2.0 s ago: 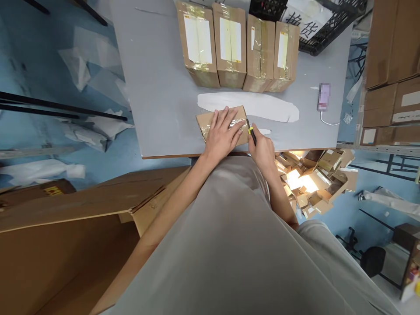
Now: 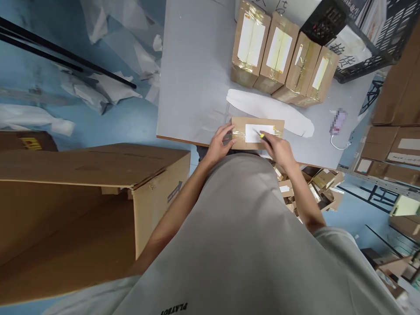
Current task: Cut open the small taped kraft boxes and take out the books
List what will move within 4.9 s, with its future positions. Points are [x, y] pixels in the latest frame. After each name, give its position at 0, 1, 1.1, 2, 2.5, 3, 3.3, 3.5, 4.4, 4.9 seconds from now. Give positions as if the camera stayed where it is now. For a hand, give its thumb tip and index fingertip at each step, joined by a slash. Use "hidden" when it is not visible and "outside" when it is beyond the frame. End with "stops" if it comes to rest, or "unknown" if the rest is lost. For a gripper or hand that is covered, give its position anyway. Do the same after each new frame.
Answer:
small taped kraft box: [257, 133] [257, 133] [257, 132] [256, 133] [256, 134] [232, 130] [255, 129] [257, 129] stops
black and yellow utility knife: [264, 137] [252, 135] [258, 135] [272, 136] [290, 139] [276, 141] [288, 135] [289, 135] [247, 139] [245, 147]
left hand: [238, 139]/[235, 125] [236, 139]/[235, 124] [236, 139]/[235, 124] [236, 140]/[233, 124] [235, 139]/[231, 124] [203, 134]/[199, 121] unknown
right hand: [263, 140]/[259, 132] [258, 137]/[254, 134] [264, 137]/[260, 135] [279, 138]/[272, 137] [293, 141]/[289, 139] [266, 134]/[267, 141] [273, 133]/[277, 135] [276, 131]/[280, 133] [248, 144]/[248, 131] [246, 152]/[249, 141]

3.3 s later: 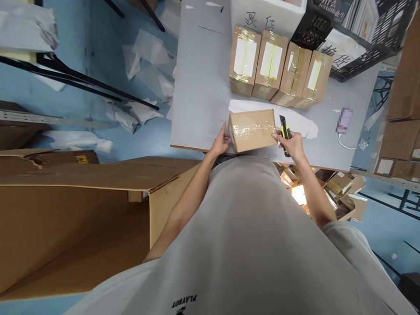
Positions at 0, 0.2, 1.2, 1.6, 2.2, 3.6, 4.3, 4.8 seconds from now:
black and yellow utility knife: [285, 134] [281, 134] [188, 108] [187, 118] [219, 140] [311, 136] [301, 111] [286, 113]
right hand: [269, 133]/[275, 136] [272, 131]/[278, 133] [244, 144]/[245, 133] [243, 152]/[247, 142] [249, 166]/[247, 153] [279, 142]/[277, 139] [276, 140]/[281, 130] [273, 141]/[281, 131]

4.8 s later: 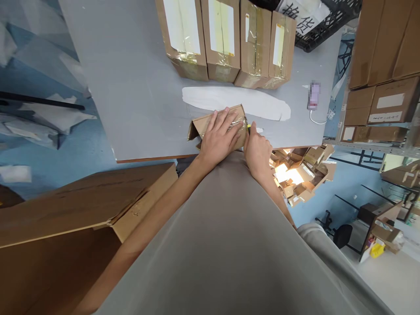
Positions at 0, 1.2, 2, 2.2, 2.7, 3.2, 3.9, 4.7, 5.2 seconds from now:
small taped kraft box: [220, 129] [226, 132] [224, 129] [221, 134] [195, 135] [217, 129] [217, 128] [220, 135] [217, 136]
black and yellow utility knife: [249, 130] [260, 144] [264, 130] [258, 130] [256, 124] stops
left hand: [244, 135]/[246, 123] [240, 137]/[244, 126] [236, 135]/[237, 119] [218, 134]/[199, 108] [165, 131]/[154, 129] unknown
right hand: [247, 137]/[254, 122] [257, 149]/[256, 138] [252, 122]/[246, 124] [250, 122]/[246, 124] [233, 124]/[232, 126] [244, 129]/[244, 124] [238, 128]/[241, 115] [241, 132]/[244, 111] [247, 134]/[239, 122]

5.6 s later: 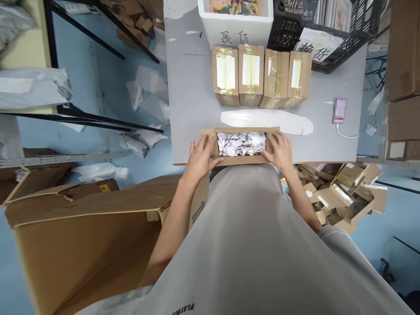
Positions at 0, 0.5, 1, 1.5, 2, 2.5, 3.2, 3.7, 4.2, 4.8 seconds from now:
wad of crumpled packing paper: [241, 144] [241, 144] [241, 144] [243, 141] [244, 144] [242, 146] [181, 89] [194, 113] [209, 118] [204, 124]
left hand: [221, 157]/[217, 136] [231, 160]/[228, 124] [231, 159]/[229, 123] [233, 154]/[239, 132] [234, 153]/[239, 129] [235, 146]/[241, 134] [191, 92]/[182, 70] [198, 117]/[196, 103] [210, 129]/[206, 113] [231, 149]/[236, 131]
right hand: [261, 149]/[263, 136] [249, 155]/[246, 132] [256, 159]/[256, 129] [265, 147]/[257, 135] [250, 151]/[254, 130] [253, 142]/[249, 134] [220, 90]/[209, 74] [210, 111]/[208, 103] [218, 114]/[218, 106] [254, 151]/[251, 131]

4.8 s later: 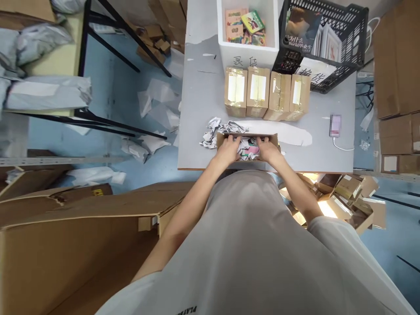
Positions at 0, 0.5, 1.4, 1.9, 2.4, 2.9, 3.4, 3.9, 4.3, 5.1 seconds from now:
wad of crumpled packing paper: [247, 149] [249, 150] [234, 122] [212, 116] [216, 113] [231, 123] stops
green and pink product box: [247, 147] [247, 147] [247, 147] [247, 147] [247, 147] [248, 151] [250, 149] [255, 128] [258, 127] [251, 128]
left hand: [237, 156]/[242, 140] [237, 151]/[248, 141] [222, 131]/[231, 120] [219, 128]/[219, 118] [218, 124]/[219, 117] [235, 153]/[243, 145] [234, 156]/[240, 145] [239, 151]/[239, 131] [244, 151]/[238, 124] [239, 152]/[241, 140]
right hand: [258, 158]/[256, 140] [256, 150]/[252, 140] [256, 131]/[246, 114] [228, 126]/[223, 113] [243, 123]/[240, 118] [259, 148]/[254, 146] [264, 151]/[255, 141] [270, 130]/[272, 116] [271, 113]/[271, 100] [264, 112]/[264, 98]

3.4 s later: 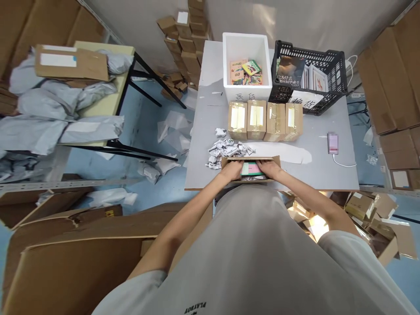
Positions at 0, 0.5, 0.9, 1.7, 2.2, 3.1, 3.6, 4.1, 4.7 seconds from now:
green and pink product box: [251, 169] [252, 152] [254, 151] [248, 152] [247, 148] [251, 147] [250, 149] [252, 146] [252, 142]
left hand: [236, 176]/[242, 165] [239, 172]/[240, 153] [243, 172]/[238, 148] [239, 173]/[242, 162] [247, 172]/[234, 156] [250, 171]/[238, 157] [246, 169]/[240, 158] [243, 167]/[237, 155] [247, 165]/[236, 155]
right hand: [265, 170]/[256, 161] [264, 153]/[266, 141] [264, 140]/[264, 128] [258, 138]/[259, 126] [240, 147]/[247, 124] [253, 138]/[265, 120] [255, 139]/[262, 120] [256, 140]/[262, 122] [257, 137]/[260, 125]

